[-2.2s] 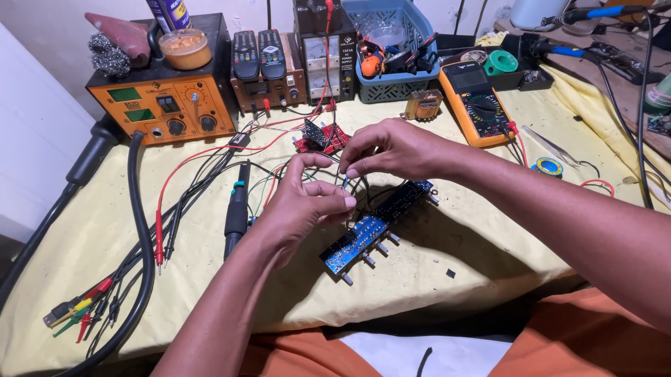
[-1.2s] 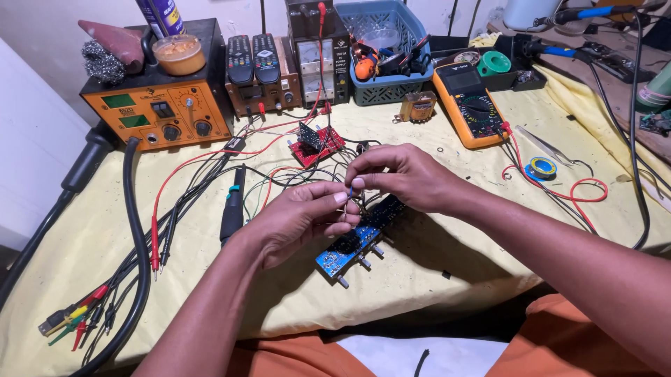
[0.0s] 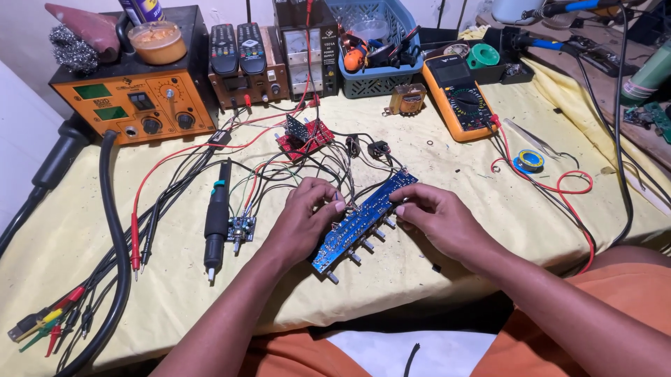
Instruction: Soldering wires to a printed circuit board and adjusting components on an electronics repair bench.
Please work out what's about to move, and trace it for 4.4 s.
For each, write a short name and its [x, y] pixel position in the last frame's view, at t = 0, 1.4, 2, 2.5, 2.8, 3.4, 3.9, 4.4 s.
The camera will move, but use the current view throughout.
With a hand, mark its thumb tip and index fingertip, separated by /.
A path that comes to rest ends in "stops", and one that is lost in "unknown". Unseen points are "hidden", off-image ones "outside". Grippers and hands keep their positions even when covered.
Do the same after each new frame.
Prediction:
right hand: [399, 212]/[389, 201] [360, 191]/[355, 196] [398, 199]/[392, 188] [403, 207]/[397, 194] [405, 206]/[398, 195] [486, 101]/[476, 102] [571, 15]/[565, 14] [576, 7]/[578, 1]

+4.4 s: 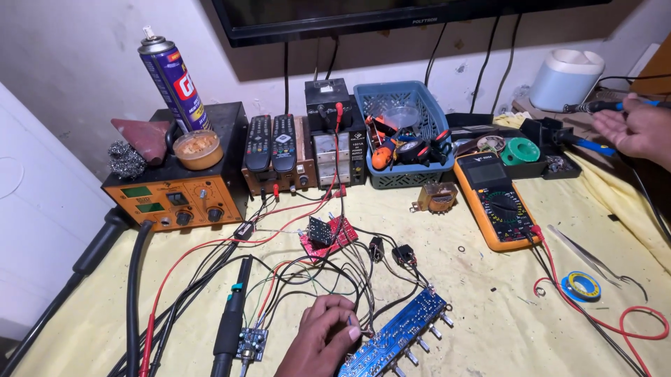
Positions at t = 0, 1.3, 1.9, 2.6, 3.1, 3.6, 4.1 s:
blue-handled soldering iron: [619, 106] outside outside outside outside outside outside
thin black cable: [356, 298] [359, 314] stops
left hand: [357, 325]/[357, 333] [358, 335]/[357, 338] [358, 341]/[358, 344] stops
right hand: [627, 101]/[629, 93] [493, 367]/[474, 330] outside outside outside outside outside

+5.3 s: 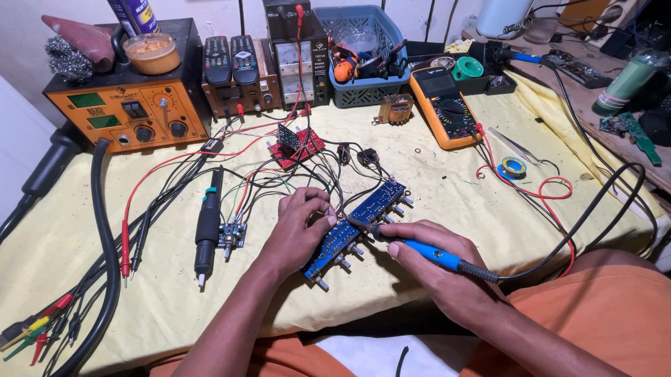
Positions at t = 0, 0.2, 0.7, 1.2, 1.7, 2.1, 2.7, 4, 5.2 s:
blue-handled soldering iron: [415, 246] [415, 245] [418, 244] [413, 248] [412, 249] [412, 249] [418, 243] [449, 206] [456, 198]
left hand: [334, 216]/[334, 221] [334, 217]/[334, 221] [335, 217]/[334, 222] [333, 217]/[334, 221] [333, 217]/[334, 221] [334, 217]/[334, 221] [334, 217]/[333, 222] [338, 221]/[339, 217] [340, 206]/[342, 203]
right hand: [392, 247]/[377, 230] [392, 246]/[378, 231] [396, 244]/[381, 228] [390, 250]/[377, 233] [388, 250]/[375, 234] [389, 248]/[376, 233] [395, 244]/[380, 228] [427, 200]/[424, 173] [439, 194]/[438, 170]

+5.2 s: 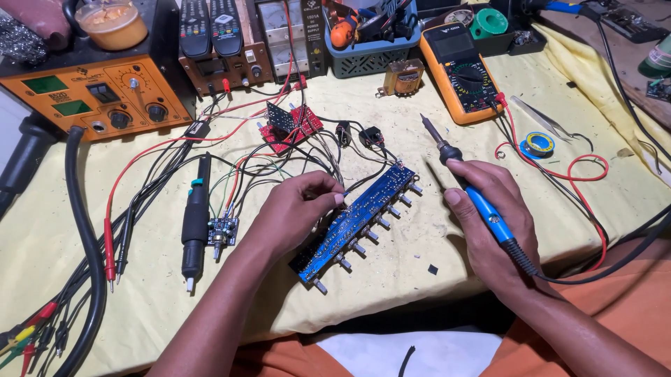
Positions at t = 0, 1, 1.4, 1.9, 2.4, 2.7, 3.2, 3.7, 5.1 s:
blue-handled soldering iron: [474, 193] [483, 197] [482, 197] [478, 206] [470, 182] [455, 165] [449, 166] stops
thin black cable: [331, 175] [335, 172] [335, 168] [334, 165] [335, 163] stops
right hand: [454, 189]/[453, 159] [461, 190]/[461, 161] [458, 193]/[458, 163] [454, 199]/[444, 178] [457, 175]/[436, 176] [440, 159]/[420, 162] [431, 162]/[411, 163] stops

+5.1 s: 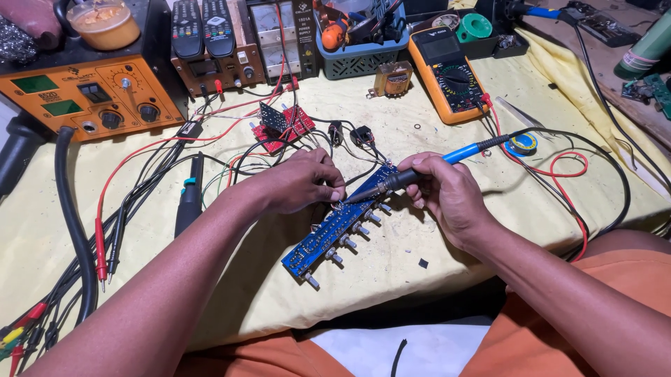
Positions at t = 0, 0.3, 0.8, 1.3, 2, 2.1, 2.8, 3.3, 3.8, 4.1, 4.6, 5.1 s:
blue-handled soldering iron: [432, 165] [431, 163] [433, 164] [468, 154] [495, 146] [497, 146] [515, 155] [529, 157] [582, 63] outside outside outside
thin black cable: [325, 159] [325, 159] [325, 159] [324, 160] [324, 158] [324, 158] [325, 170] stops
left hand: [341, 197]/[334, 201] [341, 197]/[334, 200] [341, 197]/[334, 201] [341, 197]/[333, 200] [341, 196]/[334, 199] [340, 194]/[335, 197] [339, 185]/[326, 198] [315, 195]/[318, 197] [293, 216]/[300, 206] [292, 218]/[302, 213] [296, 224]/[305, 222] [301, 233]/[305, 228]
right hand: [416, 162]/[399, 164] [414, 163]/[399, 164] [414, 167]/[398, 166] [453, 149]/[431, 147] [491, 136]/[469, 129] [492, 137]/[472, 129] [507, 146]/[490, 138] [516, 148]/[499, 138] [586, 53]/[569, 42] outside outside outside

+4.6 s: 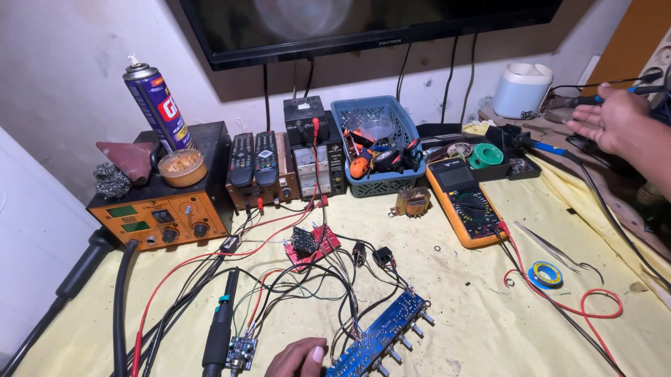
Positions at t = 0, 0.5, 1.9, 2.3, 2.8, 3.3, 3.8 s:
long blue circuit board with knobs: [382, 333] [382, 333] [382, 328] [403, 319] [403, 331] stops
blue-handled soldering iron: [608, 96] [589, 102] [587, 142] stops
small potentiometer circuit board: [242, 352] [242, 352] [242, 352] [242, 352] [250, 347] [258, 342] [251, 346]
left hand: [318, 349]/[327, 343] [322, 356]/[326, 348] outside/[336, 334] [393, 376]/[367, 335] [288, 344]/[284, 322] [261, 351]/[266, 334] [257, 350]/[242, 327]
right hand: [603, 91]/[598, 95] [585, 101]/[581, 94] [412, 337]/[418, 338] [428, 325]/[432, 316] [437, 330]/[431, 324] stops

